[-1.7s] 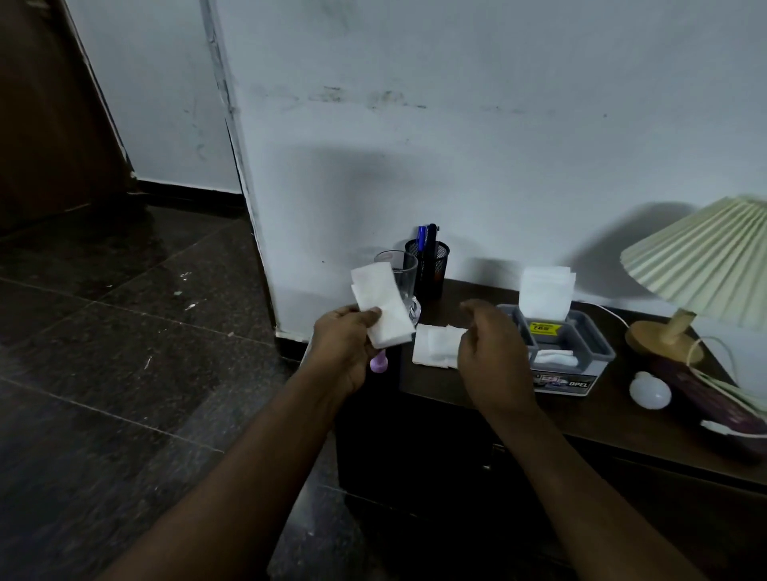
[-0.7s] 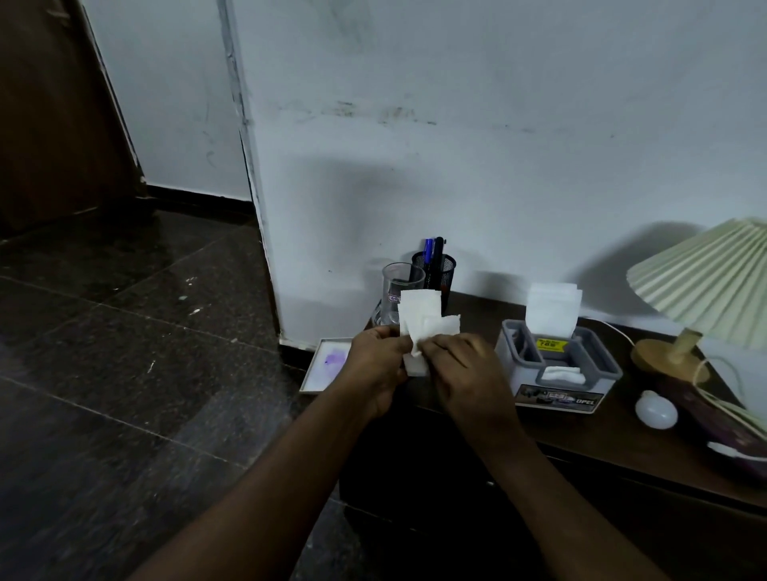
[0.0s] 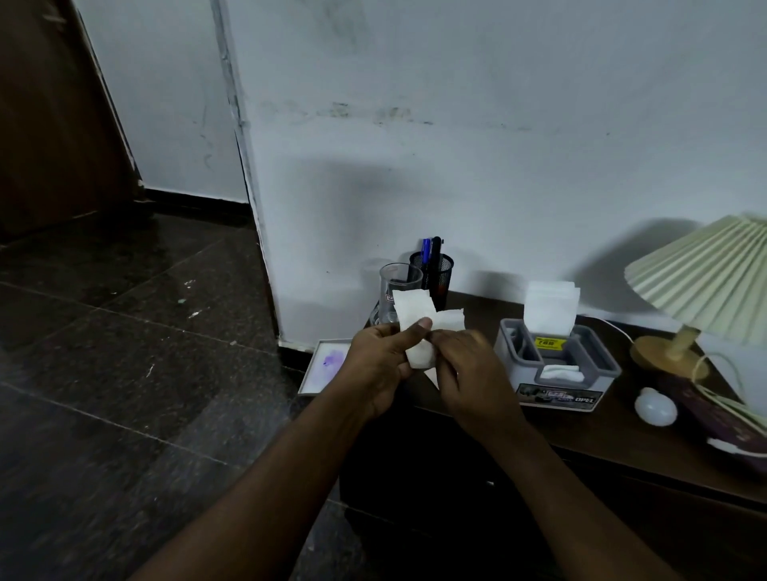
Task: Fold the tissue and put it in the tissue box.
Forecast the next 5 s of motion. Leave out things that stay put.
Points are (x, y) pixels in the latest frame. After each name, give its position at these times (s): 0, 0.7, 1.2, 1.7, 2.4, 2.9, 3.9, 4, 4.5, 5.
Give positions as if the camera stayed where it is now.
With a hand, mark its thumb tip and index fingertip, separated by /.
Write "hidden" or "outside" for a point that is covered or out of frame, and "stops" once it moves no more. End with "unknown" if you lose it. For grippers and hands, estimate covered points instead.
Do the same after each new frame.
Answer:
stack of folded white tissues: (413, 314) (424, 334) (441, 340) (441, 344) (419, 336) (409, 323) (435, 314) (435, 313) (445, 314) (448, 321)
folded white tissue: (445, 323) (443, 326) (450, 346) hidden hidden hidden hidden hidden hidden hidden
folded white tissue: (431, 376) (431, 376) (431, 376) (431, 376) (431, 376) (451, 329) hidden hidden hidden hidden
left hand: (428, 323)/(425, 328) (418, 336)/(426, 330) (429, 344)/(439, 335) (441, 350)/(443, 340) (419, 344)/(416, 330) (409, 334)/(401, 322) (438, 338)/(438, 326) (438, 339)/(440, 326) (446, 345)/(454, 329) (446, 331)/(445, 320)
right hand: (440, 355)/(426, 339) (461, 316)/(467, 304) (466, 328)/(470, 313) (457, 330)/(463, 318) (483, 333)/(475, 308) (466, 325)/(459, 332) (442, 335)/(445, 337) (442, 333)/(443, 337) (453, 324)/(451, 331) (494, 309)/(484, 318)

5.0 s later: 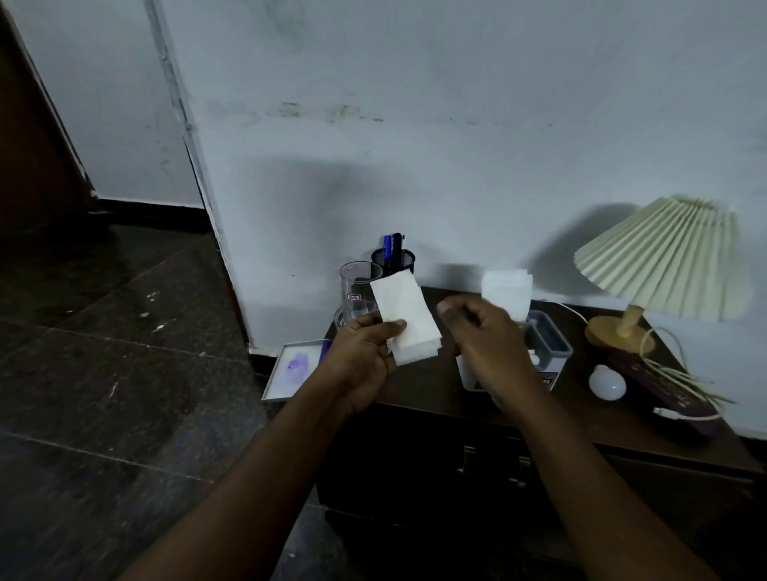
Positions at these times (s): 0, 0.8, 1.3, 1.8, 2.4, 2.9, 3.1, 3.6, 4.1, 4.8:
stack of folded white tissues: (406, 316) (534, 286) (514, 317) (519, 323) (515, 318) (517, 314) (517, 315) (513, 324) (514, 324) (507, 282)
grey plastic tissue box: (537, 355) (537, 355) (537, 355) (537, 355) (537, 355) (537, 355) (537, 355) (537, 355) (517, 356) (501, 314)
left hand: (404, 326)/(405, 315) (511, 305)/(510, 291) (502, 318)/(496, 313) (509, 317)/(505, 310) (502, 326)/(486, 303) (555, 361)/(527, 362) (557, 363)/(528, 359) (476, 312)/(477, 298) (514, 382)/(472, 294) (467, 334)/(466, 308)
right hand: (447, 301)/(439, 311) (542, 293)/(554, 295) (520, 317)/(527, 314) (519, 332)/(515, 314) (527, 307)/(538, 295) (524, 314)/(529, 300) (527, 315)/(532, 306) (524, 322)/(524, 328) (523, 326)/(536, 305) (520, 332)/(534, 311)

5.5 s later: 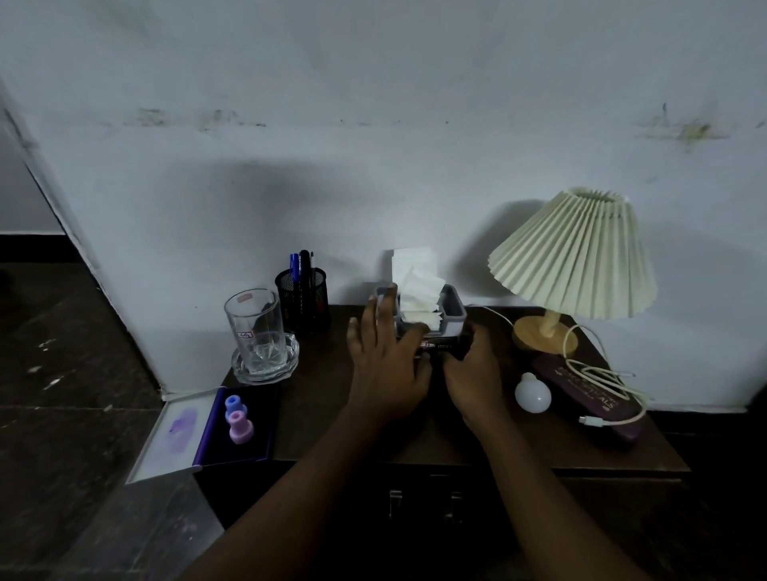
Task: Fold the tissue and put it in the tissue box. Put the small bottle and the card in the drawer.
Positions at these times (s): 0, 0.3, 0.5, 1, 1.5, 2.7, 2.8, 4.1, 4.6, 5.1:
flat ink pad case with white lid: (207, 429) (207, 429) (207, 429) (207, 429) (207, 429) (207, 429) (207, 429) (193, 446) (276, 468) (338, 424)
small blue bottle-shaped stamp: (234, 406) (234, 406) (234, 406) (234, 406) (234, 406) (234, 406) (234, 406) (293, 363) (398, 404) (423, 401)
small pink bottle-shaped stamp: (240, 428) (240, 428) (240, 428) (240, 428) (240, 428) (240, 428) (240, 428) hidden hidden (448, 394)
left hand: (424, 357)/(420, 330) (427, 310)/(420, 285) (415, 292)/(430, 266) (427, 295)/(430, 274) (433, 290)/(428, 284) (441, 295)/(404, 234) (404, 295)/(366, 245) (154, 427)/(158, 425) (285, 403)/(289, 398) (343, 446)/(327, 379)
right hand: (439, 345)/(454, 321) (445, 348)/(452, 328) (445, 350)/(451, 332) (444, 350)/(450, 332) (434, 346)/(449, 302) (441, 352)/(465, 302) (447, 347)/(469, 299) (292, 375)/(298, 376) (412, 405)/(410, 406) (430, 403)/(429, 397)

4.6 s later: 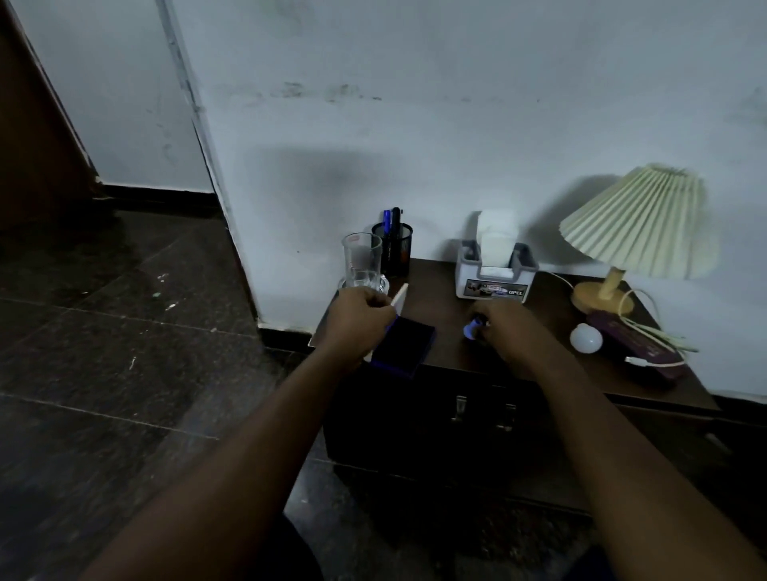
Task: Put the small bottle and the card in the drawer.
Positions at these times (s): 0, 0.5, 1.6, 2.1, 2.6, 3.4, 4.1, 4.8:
flat ink pad case with white lid: (399, 340) (432, 328) (426, 332) (439, 332) (469, 331) (439, 325) stops
small blue bottle-shaped stamp: (472, 328) (495, 326) (419, 323) stops
small pink bottle-shaped stamp: hidden (515, 324) (443, 323) stops
white light bulb: (585, 338) (585, 338) (585, 338) (586, 333) (520, 330) stops
white charging cable: (653, 333) (653, 333) (653, 333) (653, 333) (651, 297) (608, 290) (477, 273) (446, 296)
left hand: (392, 312)/(396, 308) (426, 353)/(414, 307) (415, 349)/(409, 301) (441, 343)/(416, 279) (473, 328)/(464, 274) (524, 320)/(517, 274) (459, 272)/(455, 261) (433, 255)/(440, 263)
right hand: (483, 331)/(481, 332) (499, 329)/(499, 325) (441, 323)/(431, 293) (594, 326)/(602, 333) (597, 314)/(617, 308) (664, 282)/(645, 297) (487, 281)/(470, 283) (525, 269)/(521, 267)

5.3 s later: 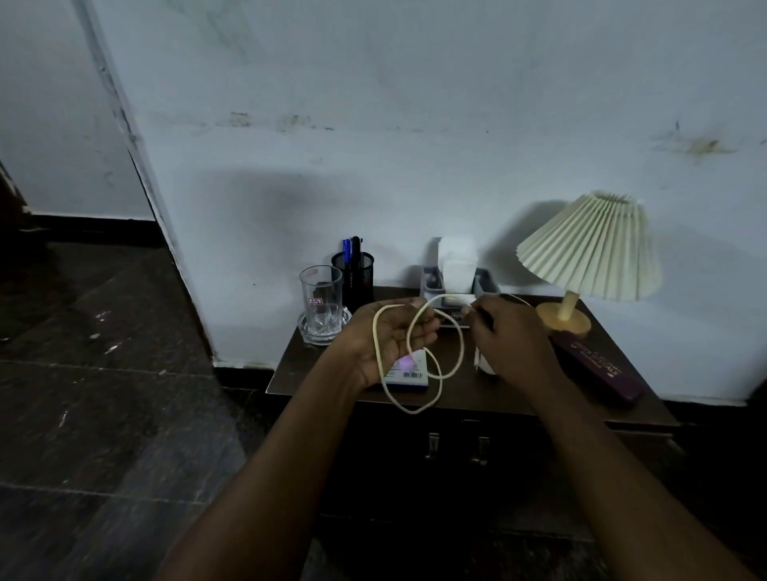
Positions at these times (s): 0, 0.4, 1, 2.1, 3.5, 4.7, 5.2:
white charging cable: (419, 346) (420, 354) (428, 333) (377, 298) (455, 348) (431, 311) (404, 312)
left hand: (423, 313)/(430, 310) (427, 304)/(438, 328) (419, 295)/(429, 283) (346, 259)/(361, 254) (434, 277)/(474, 320) (412, 281)/(429, 270) (381, 280)/(405, 274)
right hand: (466, 308)/(469, 319) (490, 299)/(490, 295) (449, 330)/(442, 334) (430, 369)/(429, 375) (486, 275)/(485, 267) (467, 288)/(447, 302) (464, 343)/(461, 342)

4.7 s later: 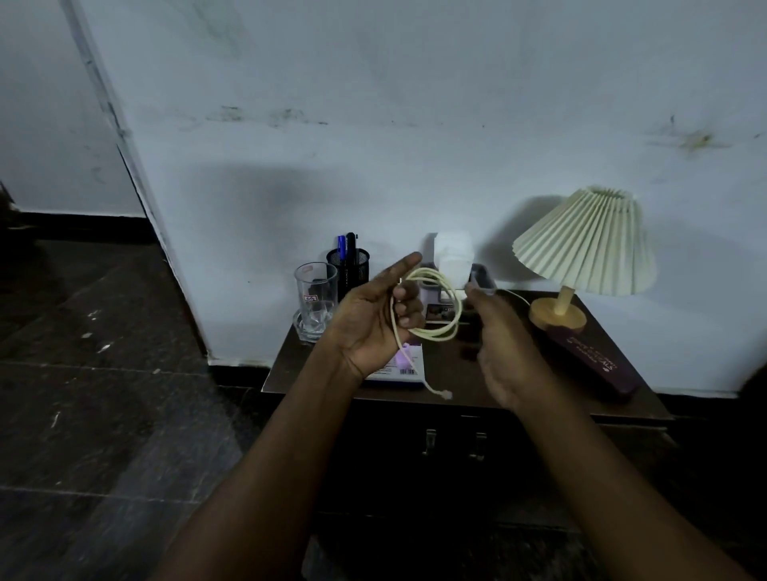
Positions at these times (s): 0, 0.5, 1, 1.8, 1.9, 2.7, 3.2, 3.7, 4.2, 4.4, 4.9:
white charging cable: (428, 308) (400, 309) (417, 315) (418, 324) (417, 325) (418, 320) (437, 315) (447, 303) (453, 301) (461, 296) (436, 299)
left hand: (408, 277)/(426, 266) (377, 277)/(401, 270) (402, 276)/(423, 282) (404, 287)/(408, 299) (403, 286)/(411, 297) (409, 291)/(420, 306) (404, 307)/(438, 301) (429, 310)/(427, 298) (434, 316)/(416, 300) (432, 312)/(423, 303) (420, 308)/(425, 301)
right hand: (463, 284)/(444, 298) (461, 339)/(458, 339) (445, 319)/(452, 305) (439, 317)/(438, 302) (441, 319)/(437, 305) (443, 295)/(433, 289) (456, 309)/(467, 304) (466, 305)/(471, 300) (465, 311)/(467, 308) (476, 304)/(475, 306) (459, 299)/(450, 304)

